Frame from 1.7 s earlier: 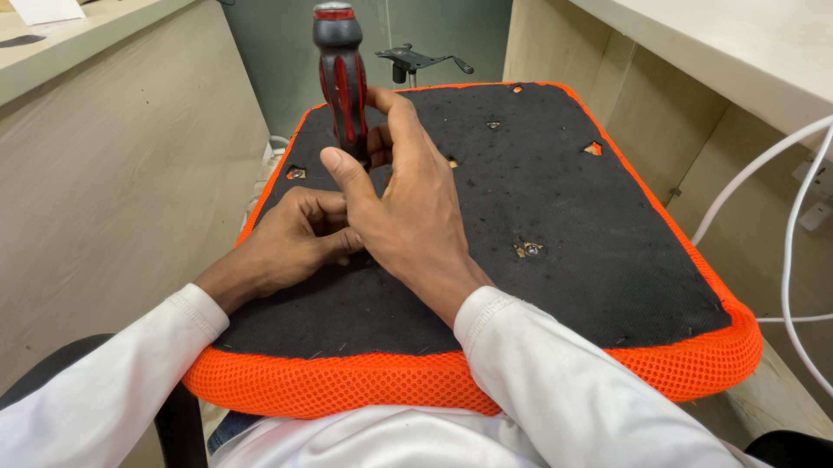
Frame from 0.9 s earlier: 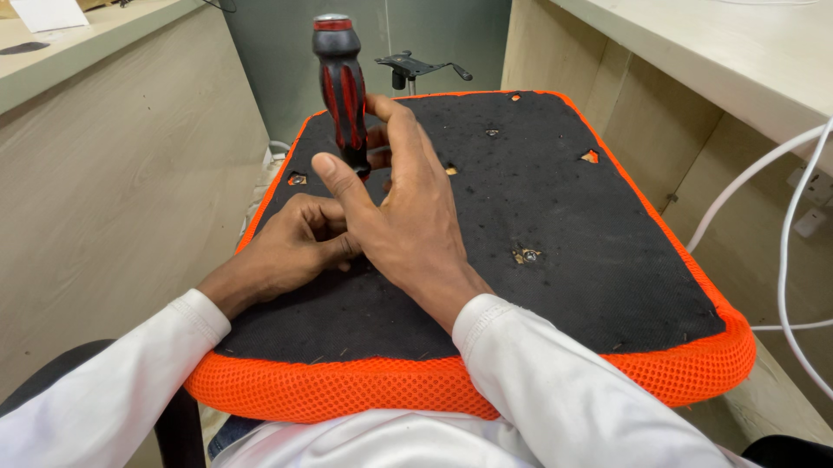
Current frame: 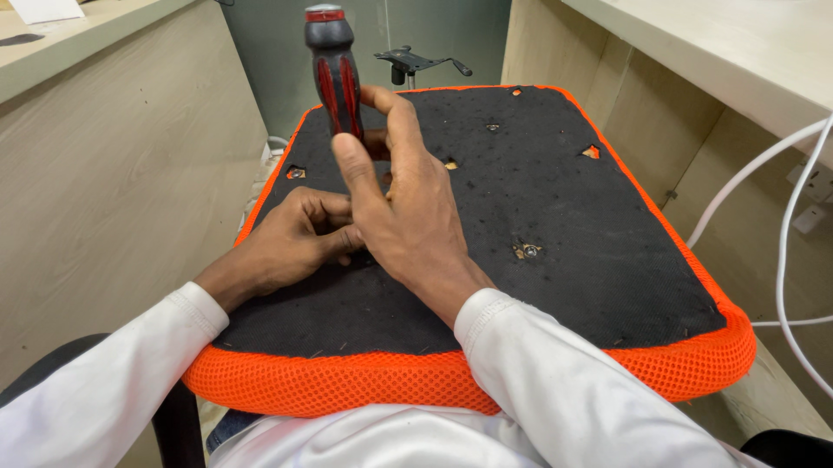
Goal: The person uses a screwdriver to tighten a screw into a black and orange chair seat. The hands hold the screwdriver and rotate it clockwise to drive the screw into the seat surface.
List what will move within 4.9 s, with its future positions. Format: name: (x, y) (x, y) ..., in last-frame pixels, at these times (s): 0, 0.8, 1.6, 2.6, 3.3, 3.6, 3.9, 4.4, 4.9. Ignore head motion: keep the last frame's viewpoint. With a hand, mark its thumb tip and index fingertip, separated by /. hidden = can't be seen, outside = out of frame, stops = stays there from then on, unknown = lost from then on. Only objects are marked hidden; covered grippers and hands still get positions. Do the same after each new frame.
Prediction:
right hand: (334, 149)/(363, 90) (332, 154)/(366, 94) (321, 158)/(352, 101) (339, 159)/(358, 102) (327, 163)/(359, 105) (327, 165)/(361, 105) (326, 156)/(361, 98) (345, 145)/(364, 84) (348, 148)/(364, 86)

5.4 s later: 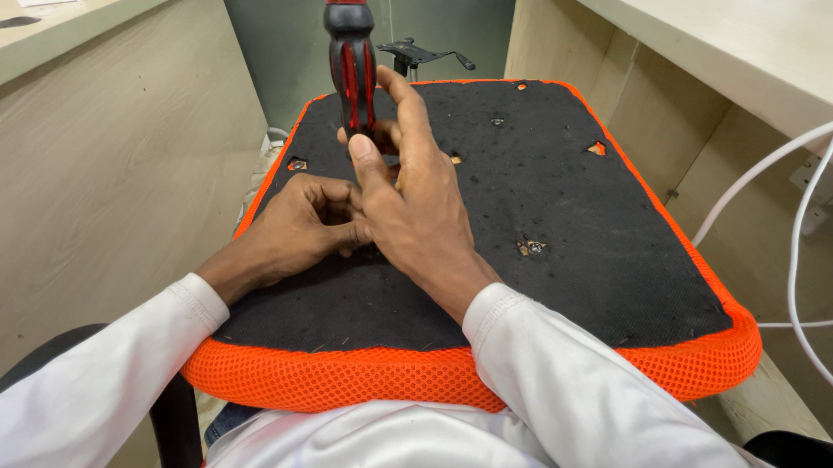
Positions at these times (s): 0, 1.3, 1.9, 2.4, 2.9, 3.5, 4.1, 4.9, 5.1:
left hand: (379, 229)/(379, 228) (374, 223)/(379, 225) (376, 224)/(379, 226) (374, 217)/(379, 226) (362, 200)/(374, 209) (372, 222)/(378, 221) (372, 230)/(376, 225) (377, 232)/(384, 231) (376, 233)/(387, 230)
right hand: (355, 141)/(378, 78) (331, 150)/(369, 74) (333, 149)/(369, 79) (324, 151)/(363, 87) (332, 149)/(362, 89) (332, 147)/(357, 92) (331, 146)/(367, 90) (319, 152)/(364, 89) (335, 149)/(370, 85)

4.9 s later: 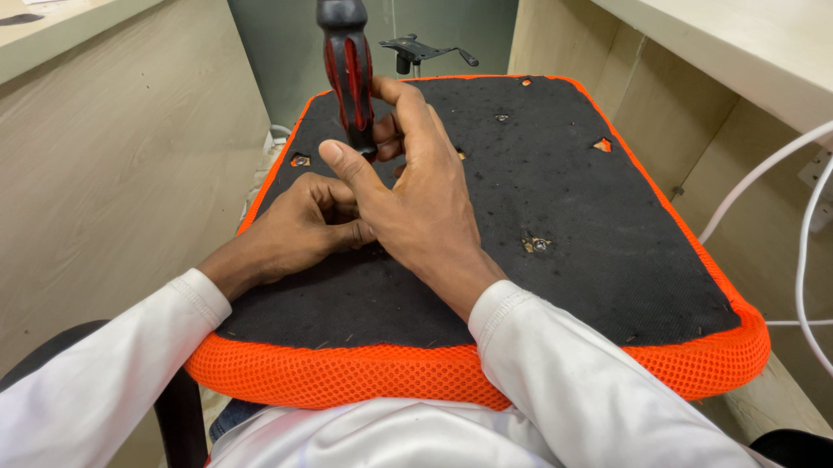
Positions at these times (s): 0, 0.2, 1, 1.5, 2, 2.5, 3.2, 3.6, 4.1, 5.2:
black and red screwdriver: (357, 113) (352, 112) (372, 115) (372, 121) (356, 117) (357, 113) (362, 115) (354, 112) (358, 111) (367, 113)
right hand: (321, 148)/(366, 84) (337, 145)/(372, 80) (353, 133)/(386, 65) (326, 148)/(379, 78) (325, 144)/(366, 82) (341, 137)/(370, 73) (335, 147)/(370, 79) (346, 140)/(363, 81) (357, 135)/(371, 89) (365, 135)/(382, 76)

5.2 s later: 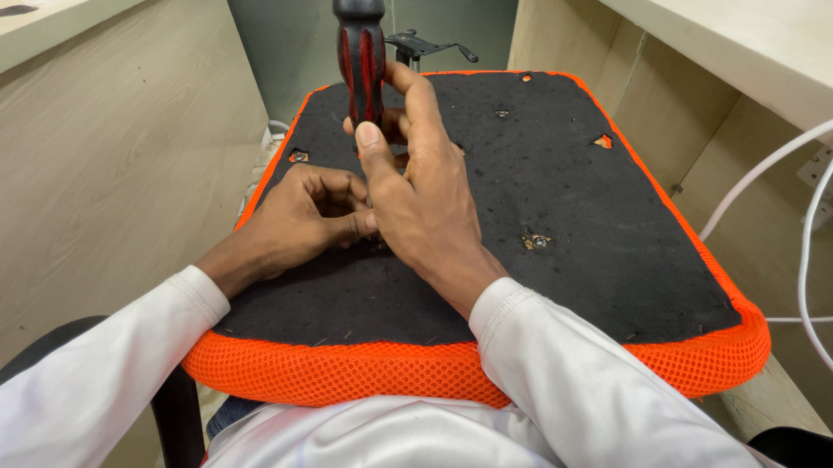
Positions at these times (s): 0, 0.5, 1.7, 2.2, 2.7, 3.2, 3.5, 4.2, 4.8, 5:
black and red screwdriver: (366, 107) (366, 107) (354, 107) (363, 108) (360, 109) (353, 105) (356, 108) (359, 111) (352, 114) (346, 111)
right hand: (364, 129)/(381, 68) (358, 130)/(379, 73) (347, 135)/(368, 77) (343, 137)/(365, 80) (320, 147)/(357, 86) (345, 131)/(363, 76) (335, 142)/(367, 76) (323, 146)/(369, 86) (316, 151)/(349, 92) (329, 148)/(357, 75)

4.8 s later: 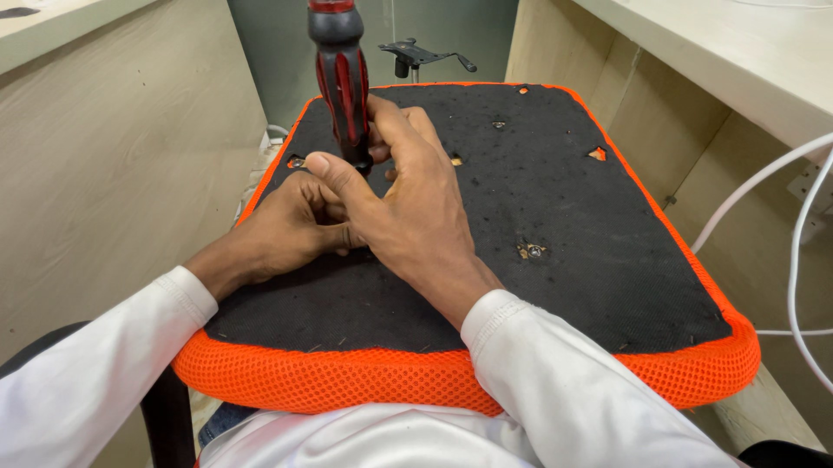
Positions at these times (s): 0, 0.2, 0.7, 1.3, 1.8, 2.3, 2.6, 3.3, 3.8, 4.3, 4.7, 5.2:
left hand: (370, 234)/(370, 236) (368, 236)/(367, 230) (369, 232)/(374, 227) (372, 230)/(372, 229) (370, 230)/(384, 221) (371, 229)/(384, 222) (370, 235)/(373, 229) (372, 234)/(372, 229) (371, 227)/(382, 227) (371, 227)/(385, 223) (371, 234)/(376, 226) (372, 234)/(368, 229)
right hand: (313, 162)/(347, 104) (326, 159)/(355, 88) (327, 151)/(366, 84) (320, 158)/(370, 78) (351, 145)/(375, 70) (362, 144)/(379, 76) (328, 156)/(374, 79) (333, 156)/(372, 83) (338, 152)/(370, 85) (350, 147)/(377, 75) (336, 154)/(372, 80) (328, 155)/(361, 81)

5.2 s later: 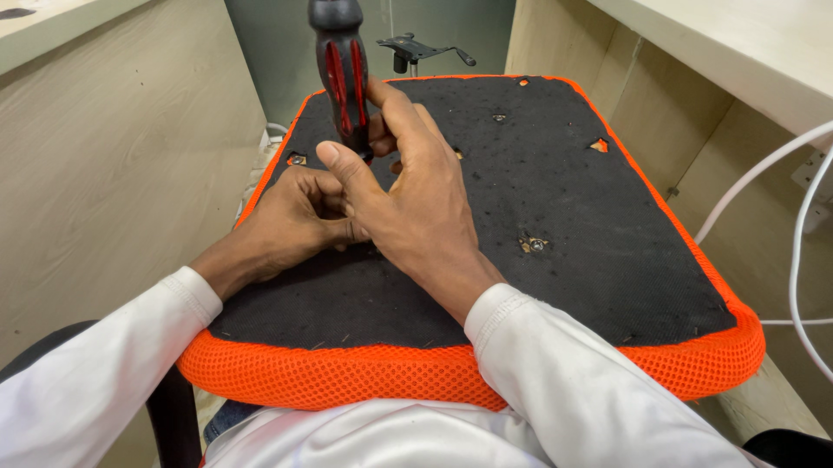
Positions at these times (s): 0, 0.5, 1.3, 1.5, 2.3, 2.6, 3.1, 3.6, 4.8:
left hand: (372, 229)/(368, 224) (373, 228)/(378, 216) (370, 229)/(384, 221) (370, 230)/(378, 224) (373, 232)/(370, 226) (372, 230)/(387, 220) (370, 230)/(377, 222) (371, 227)/(375, 228) (367, 228)/(379, 222)
right hand: (327, 149)/(359, 74) (334, 148)/(361, 76) (339, 145)/(359, 83) (336, 143)/(357, 89) (324, 149)/(361, 83) (342, 141)/(371, 70) (333, 150)/(363, 70) (316, 150)/(358, 65) (349, 139)/(375, 66)

